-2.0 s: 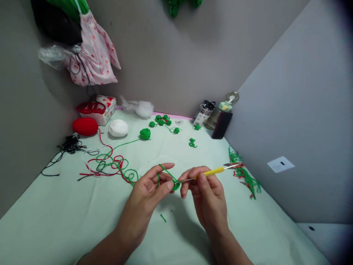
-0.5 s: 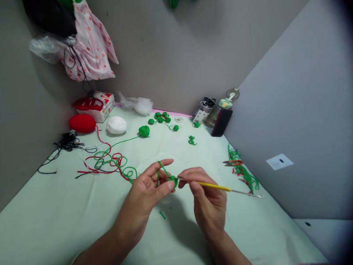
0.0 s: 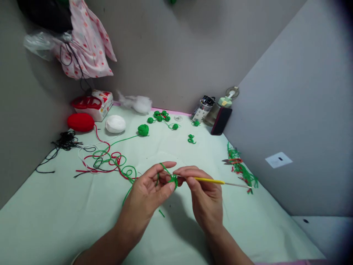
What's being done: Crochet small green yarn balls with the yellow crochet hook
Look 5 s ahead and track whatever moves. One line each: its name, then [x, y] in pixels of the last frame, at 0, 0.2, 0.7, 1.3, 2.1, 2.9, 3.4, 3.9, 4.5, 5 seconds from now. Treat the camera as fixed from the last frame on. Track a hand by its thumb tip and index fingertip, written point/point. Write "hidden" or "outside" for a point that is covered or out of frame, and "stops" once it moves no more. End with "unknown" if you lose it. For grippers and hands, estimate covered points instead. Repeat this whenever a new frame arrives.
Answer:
yellow crochet hook: [208, 180] [207, 198] [206, 178] [216, 179] [209, 179] [207, 182] [213, 176] [218, 187] [216, 196] [192, 234]
left hand: [179, 180]/[176, 164] [179, 178]/[174, 160] [180, 180]/[177, 162] [175, 175]/[174, 161] [176, 176]/[175, 160] [179, 179]/[177, 164] [175, 175]/[173, 162] [175, 176]/[172, 161] [173, 177]/[173, 165] [171, 178]/[171, 170]
right hand: [188, 176]/[180, 175] [181, 182]/[173, 180] [188, 175]/[181, 175] [196, 176]/[186, 178] [190, 174]/[182, 176] [185, 178]/[179, 177] [195, 173]/[185, 176] [195, 179]/[185, 181] [189, 185]/[178, 186] [171, 192]/[165, 189]

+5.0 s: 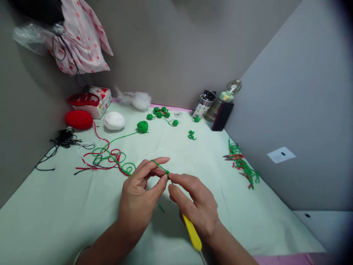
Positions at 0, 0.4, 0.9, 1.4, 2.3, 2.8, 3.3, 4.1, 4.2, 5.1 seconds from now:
yellow crochet hook: [191, 230] [211, 205] [212, 198] [205, 174] [205, 180] [210, 171] [205, 175] [214, 172] [215, 177] [213, 173]
left hand: [170, 174]/[170, 166] [172, 170]/[168, 153] [174, 172]/[174, 158] [178, 175]/[174, 158] [178, 175]/[172, 156] [174, 169]/[168, 151] [178, 175]/[174, 157] [174, 173]/[172, 158] [174, 173]/[172, 158] [175, 170]/[174, 160]
right hand: [170, 189]/[163, 185] [181, 182]/[170, 182] [184, 183]/[176, 178] [186, 171]/[179, 172] [182, 174]/[177, 173] [186, 172]/[178, 170] [186, 170]/[179, 170] [195, 171]/[185, 172] [193, 175]/[183, 174] [194, 167]/[186, 166]

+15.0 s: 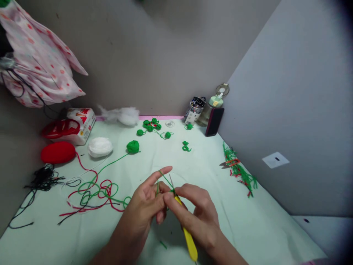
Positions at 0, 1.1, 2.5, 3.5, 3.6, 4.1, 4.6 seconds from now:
yellow crochet hook: [188, 236] [204, 186] [187, 231] [205, 184] [204, 182] [201, 180] [213, 178]
small green crochet piece with working yarn: [173, 193] [169, 187] [173, 191] [170, 185] [170, 185] [170, 187] [168, 188]
left hand: [177, 187]/[172, 168] [175, 184]/[170, 169] [174, 186]/[174, 171] [174, 184]/[169, 168] [174, 183]/[169, 169] [174, 183]/[170, 168] [170, 180]/[171, 180]
right hand: [171, 202]/[167, 195] [181, 182]/[175, 183] [174, 199]/[167, 193] [183, 181]/[176, 182] [185, 180]/[178, 181] [184, 180]/[176, 181] [195, 176]/[189, 176]

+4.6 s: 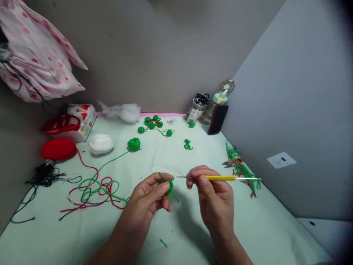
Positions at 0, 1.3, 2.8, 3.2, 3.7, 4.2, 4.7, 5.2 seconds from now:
yellow crochet hook: [218, 178] [209, 189] [218, 184] [203, 211] [208, 184] [209, 173] [201, 233] [209, 190]
small green crochet piece with working yarn: [170, 187] [176, 192] [172, 188] [172, 191] [171, 187] stops
left hand: [172, 180]/[173, 179] [178, 186]/[171, 165] [176, 182]/[172, 166] [177, 182]/[174, 167] [176, 182]/[171, 169] [174, 182]/[174, 168] [173, 184]/[165, 166] [176, 184]/[171, 168]
right hand: [199, 175]/[192, 175] [186, 186]/[179, 187] [198, 181]/[187, 185] [181, 192]/[174, 187] [188, 180]/[181, 184] [195, 175]/[187, 182] [176, 200]/[168, 195] [184, 185]/[176, 184]

